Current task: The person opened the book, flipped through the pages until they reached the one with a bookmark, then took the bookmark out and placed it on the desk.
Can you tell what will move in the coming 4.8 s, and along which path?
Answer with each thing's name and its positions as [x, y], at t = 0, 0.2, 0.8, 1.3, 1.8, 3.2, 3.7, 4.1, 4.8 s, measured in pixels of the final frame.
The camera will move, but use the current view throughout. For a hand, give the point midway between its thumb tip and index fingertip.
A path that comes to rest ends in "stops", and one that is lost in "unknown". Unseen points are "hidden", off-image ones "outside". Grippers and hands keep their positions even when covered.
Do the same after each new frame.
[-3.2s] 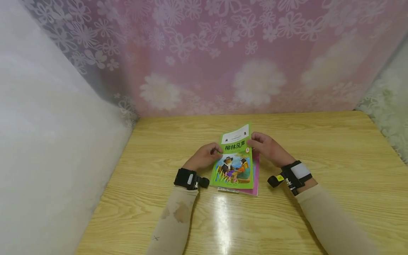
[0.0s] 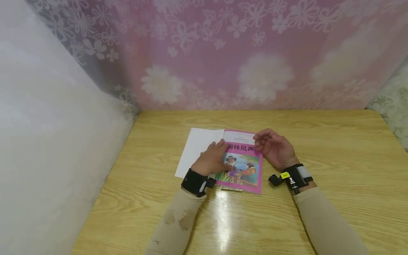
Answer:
left hand: [233, 154] [233, 153] [231, 151] [252, 162] [253, 163] [228, 162] [249, 162] [248, 161] [222, 138]

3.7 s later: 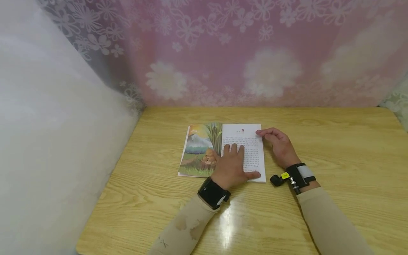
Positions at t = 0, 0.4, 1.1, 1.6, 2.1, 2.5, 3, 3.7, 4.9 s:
left hand: [253, 160] [252, 159] [226, 136] [218, 145] [234, 157] [242, 161] [246, 157] [244, 155] [219, 155]

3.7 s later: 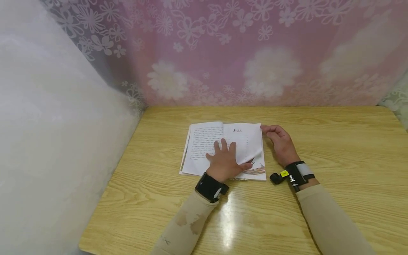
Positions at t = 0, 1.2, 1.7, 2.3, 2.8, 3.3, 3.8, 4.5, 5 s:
left hand: [245, 153] [219, 153] [226, 152] [225, 152] [226, 152] [225, 152] [242, 153] [251, 164] [249, 158]

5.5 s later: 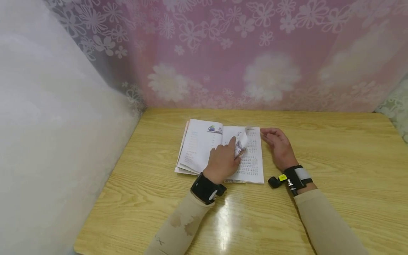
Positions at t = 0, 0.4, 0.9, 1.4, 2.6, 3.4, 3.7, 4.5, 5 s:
left hand: [239, 147] [217, 130] [217, 151] [222, 155] [229, 151] [239, 159] [248, 161] [246, 152] [247, 150]

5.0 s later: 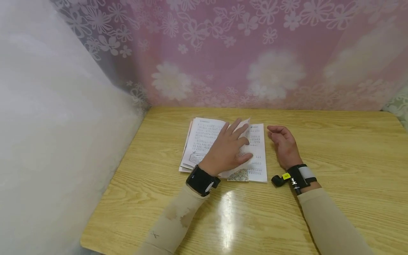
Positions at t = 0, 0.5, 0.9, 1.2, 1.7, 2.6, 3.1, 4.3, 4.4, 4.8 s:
cream bookmark with patterned ends: [238, 175] [238, 175] [238, 175] [238, 175] [238, 175] [235, 152] [236, 153] [262, 203] [282, 203] [315, 131]
left hand: [250, 149] [221, 150] [229, 149] [226, 145] [225, 145] [222, 144] [223, 144] [225, 147] stops
right hand: [273, 130] [272, 130] [272, 131] [271, 132] [270, 133] [236, 167] [233, 174] [286, 194] [301, 180] [318, 134]

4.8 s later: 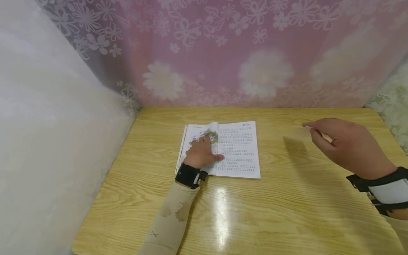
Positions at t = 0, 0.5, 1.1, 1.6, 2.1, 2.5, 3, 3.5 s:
green illustrated children's book: [219, 149] [218, 149] [218, 150] [219, 148] [218, 149] [218, 148] [237, 145] [238, 149]
cream bookmark with patterned ends: [305, 127] [276, 137] [276, 146] stops
left hand: [218, 146] [221, 144] [221, 144] [215, 143] [189, 160] [188, 155] [233, 147] [247, 157]
right hand: [308, 130] [279, 158] [277, 169] [244, 165] [242, 165] [242, 166] [246, 164] [248, 139]

